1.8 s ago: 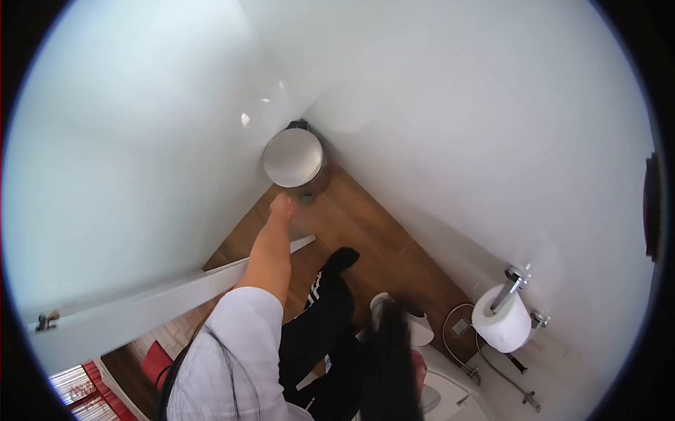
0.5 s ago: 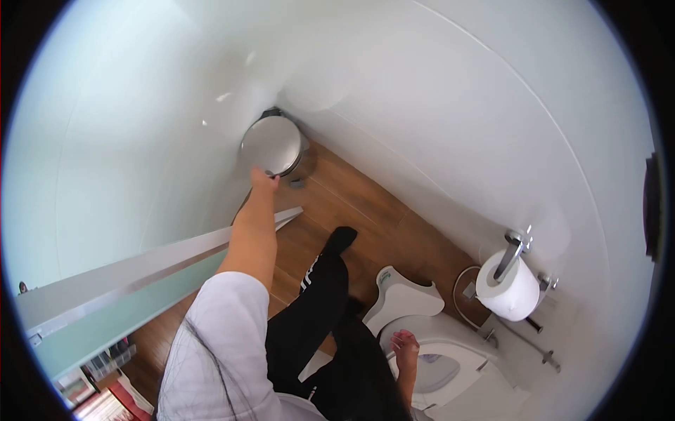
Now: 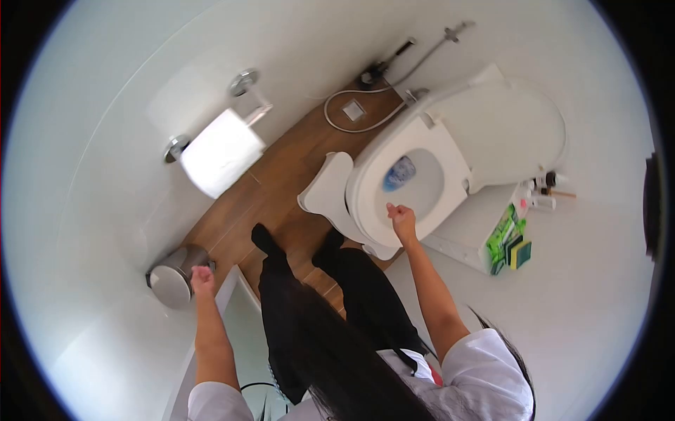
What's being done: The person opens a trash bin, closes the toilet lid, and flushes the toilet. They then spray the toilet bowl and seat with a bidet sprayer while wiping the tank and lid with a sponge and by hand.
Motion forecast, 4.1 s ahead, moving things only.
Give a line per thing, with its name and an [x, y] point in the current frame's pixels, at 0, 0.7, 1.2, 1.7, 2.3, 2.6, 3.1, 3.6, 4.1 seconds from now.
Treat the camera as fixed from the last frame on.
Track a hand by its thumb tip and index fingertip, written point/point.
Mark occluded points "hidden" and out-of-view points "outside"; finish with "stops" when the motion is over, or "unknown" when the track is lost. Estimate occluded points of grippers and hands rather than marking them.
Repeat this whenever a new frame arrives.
white toilet lid: [501, 132] [501, 132] [501, 132] [501, 132] [501, 132] [501, 132] [504, 127] [443, 183] [415, 178]
left hand: [192, 262]/[195, 261] [391, 186]/[390, 177] [380, 149]/[375, 148] [396, 168]/[394, 170] [398, 163]/[393, 169] [424, 145]/[418, 149] [556, 100]/[547, 93] [404, 169]/[403, 174] [347, 181]/[348, 186]
right hand: [387, 206]/[389, 208] [411, 216]/[409, 213] [400, 219]/[396, 216] [392, 195]/[390, 192] [434, 214]/[445, 206] [465, 244]/[466, 239] [481, 228]/[478, 224] [466, 230]/[462, 228] [495, 164]/[504, 152]

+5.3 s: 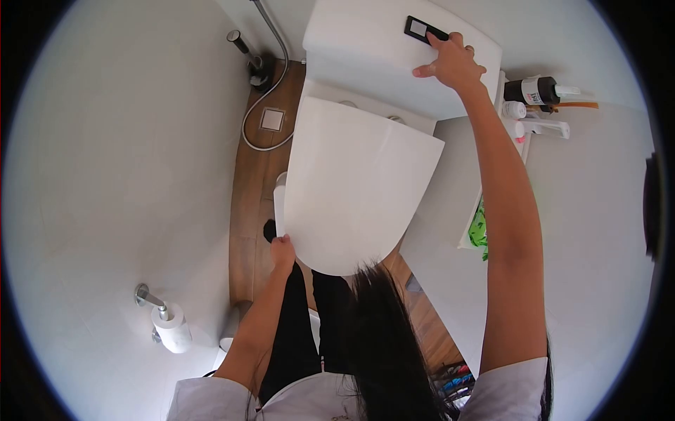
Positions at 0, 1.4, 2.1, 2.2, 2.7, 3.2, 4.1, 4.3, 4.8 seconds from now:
white toilet lid: [353, 181] [353, 181] [353, 181] [353, 181] [353, 181] [360, 200] [439, 94] [427, 97] [412, 155]
left hand: [285, 233]/[285, 237] [284, 126]/[282, 133] [281, 226]/[286, 230] [282, 228]/[287, 231] [279, 235]/[288, 240] [280, 235]/[293, 234] outside outside [302, 28]/[307, 40]
right hand: [420, 72]/[431, 34] [423, 71]/[442, 39] [395, 58]/[425, 20] [351, 29]/outside [280, 184]/[285, 168] [389, 312]/[386, 308] [399, 323]/[398, 317] [398, 318]/[398, 313] [390, 291]/[390, 286]

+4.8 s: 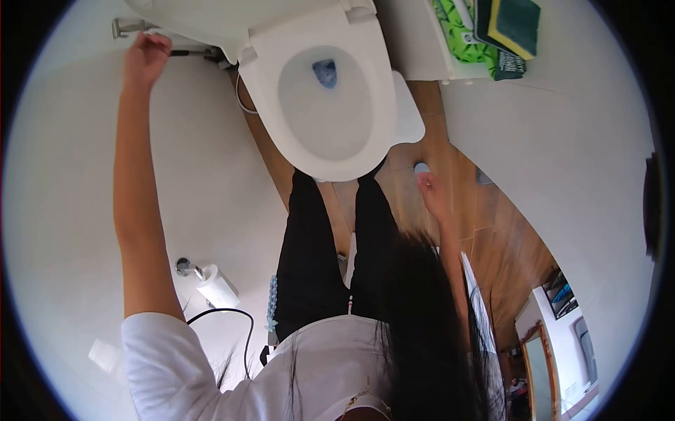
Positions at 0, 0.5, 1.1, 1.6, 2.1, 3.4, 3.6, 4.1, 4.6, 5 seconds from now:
yellow and green sponge: [515, 25] [515, 25] [515, 25] [515, 25] [515, 25] [515, 25] [515, 25] [515, 25] [527, 9] [394, 106]
left hand: [143, 31]/[146, 34] [232, 190]/[237, 198] [233, 230]/[239, 237] [262, 259]/[264, 266] [278, 277]/[275, 284] [289, 303]/[288, 311] [302, 291]/[297, 298] [304, 256]/[303, 264] [275, 217]/[272, 230] [314, 204]/[308, 211]
right hand: [420, 178]/[420, 173] [474, 205]/[472, 202] [399, 182]/[395, 175] [425, 263]/[420, 255] [441, 292]/[440, 284] [443, 282]/[441, 276] [464, 263]/[462, 257] [526, 119]/[538, 109] [498, 17]/[555, 18] [375, 124]/[396, 97]

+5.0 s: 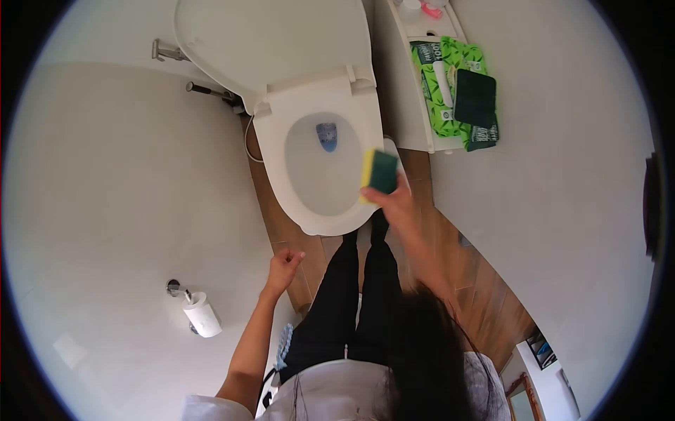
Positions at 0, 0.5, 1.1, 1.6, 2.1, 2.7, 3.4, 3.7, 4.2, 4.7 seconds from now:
yellow and green sponge: [380, 174] [342, 151] [341, 176] [487, 107] [488, 99] stops
metal bidet sprayer: [167, 51] [167, 51] [167, 51] [167, 51] [167, 51] [167, 51] [166, 51] [159, 56] [157, 105] [199, 75]
left hand: [304, 251]/[298, 257] [306, 235]/[302, 241] [299, 205]/[301, 215] [288, 178]/[294, 190] [309, 191]/[310, 196] [301, 161]/[291, 148] [164, 42]/[153, 52] [154, 46]/[154, 54] [140, 95]/[165, 97] [193, 71]/[210, 85]
right hand: [362, 188]/[382, 166] [339, 157]/[352, 138] [338, 175]/[344, 166] [496, 113]/[522, 111] [500, 116]/[518, 109] [421, 221]/[421, 212] [418, 237]/[418, 235] [402, 206]/[403, 203] [364, 186]/[363, 182] [330, 207]/[331, 201]

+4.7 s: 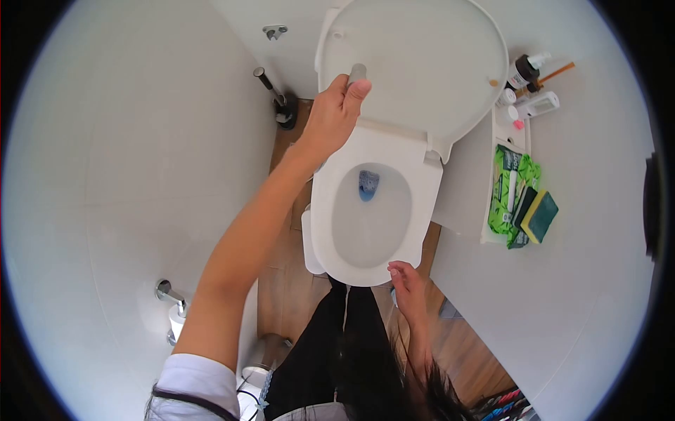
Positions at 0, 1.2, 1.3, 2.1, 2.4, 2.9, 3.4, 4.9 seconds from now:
metal bidet sprayer: [353, 81] [482, 122] [483, 124] [427, 70] [381, 110] [396, 193] [435, 195] [372, 262]
left hand: [363, 76]/[355, 99] [487, 143]/[465, 123] [487, 146]/[465, 125] [438, 90]/[415, 77] [391, 124]/[373, 119] [400, 207]/[387, 198] [434, 210]/[422, 192] [374, 272]/[366, 267]
right hand: [395, 268]/[394, 262] [401, 284]/[401, 278] [402, 283]/[401, 278] [399, 281]/[397, 276] [396, 282]/[396, 277] [397, 286]/[397, 280] [393, 284]/[393, 278] [371, 197]/[368, 214]

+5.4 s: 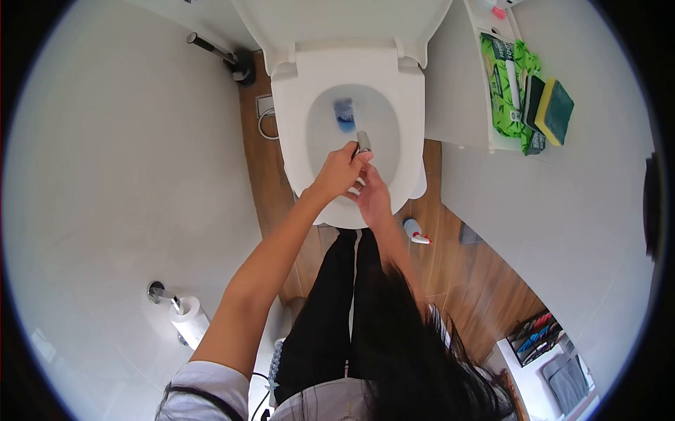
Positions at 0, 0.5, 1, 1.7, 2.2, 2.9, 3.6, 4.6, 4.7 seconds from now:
metal bidet sprayer: [362, 145] [369, 158] [365, 180] [408, 161] [378, 163] [380, 152] [339, 152] [360, 216] [360, 219]
left hand: [371, 151]/[367, 157] [376, 158]/[361, 153] [358, 110]/[356, 127] [373, 98]/[371, 93] [364, 80]/[361, 81] [343, 73]/[343, 55] [313, 87]/[307, 63] [330, 190]/[328, 178] [335, 202]/[338, 183]
right hand: [372, 162]/[356, 160] [365, 166]/[356, 161] [365, 189]/[353, 185] [401, 165]/[393, 155] [378, 173]/[362, 166] [374, 163]/[363, 151] [341, 166]/[325, 159] [359, 224]/[346, 222] [361, 226]/[349, 224]

